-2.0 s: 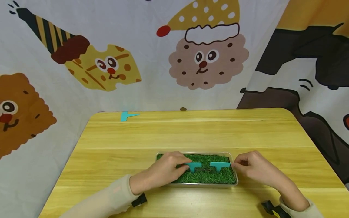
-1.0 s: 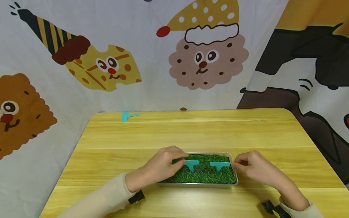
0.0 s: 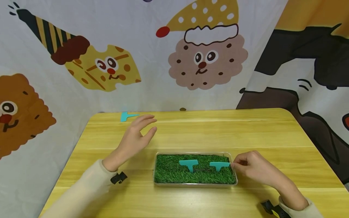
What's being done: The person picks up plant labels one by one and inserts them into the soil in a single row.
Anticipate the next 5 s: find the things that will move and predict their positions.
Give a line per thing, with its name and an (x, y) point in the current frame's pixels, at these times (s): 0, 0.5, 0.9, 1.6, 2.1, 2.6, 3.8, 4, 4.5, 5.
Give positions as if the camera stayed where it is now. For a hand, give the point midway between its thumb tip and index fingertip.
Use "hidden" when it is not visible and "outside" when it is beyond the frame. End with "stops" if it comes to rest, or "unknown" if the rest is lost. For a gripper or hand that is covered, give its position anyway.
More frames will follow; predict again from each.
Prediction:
teal T-shaped plant label: (127, 116) (127, 116) (127, 116) (127, 116) (129, 116) (130, 116) (133, 125) stops
left hand: (157, 125) (143, 114) (137, 112) (130, 115) (131, 117) (132, 120) (131, 126) stops

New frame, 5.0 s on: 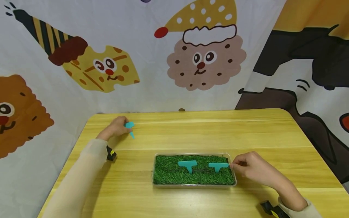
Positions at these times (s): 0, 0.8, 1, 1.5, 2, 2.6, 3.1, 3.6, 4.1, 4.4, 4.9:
teal T-shaped plant label: (130, 128) (129, 128) (129, 126) (133, 123) (137, 123) (140, 130) (144, 132) (149, 136) (157, 143) (161, 149) (165, 156)
left hand: (131, 127) (129, 123) (129, 122) (131, 122) (134, 123) (136, 125) (139, 127) (144, 131) (151, 140) (156, 145) (160, 153)

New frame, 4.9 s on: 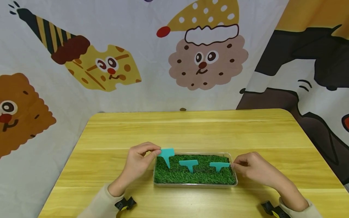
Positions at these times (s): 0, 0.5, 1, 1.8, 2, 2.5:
teal T-shaped plant label: (166, 155) (167, 158) (168, 160) (168, 163) stops
left hand: (162, 152) (163, 156) (165, 158) (165, 162) (164, 164) (165, 165)

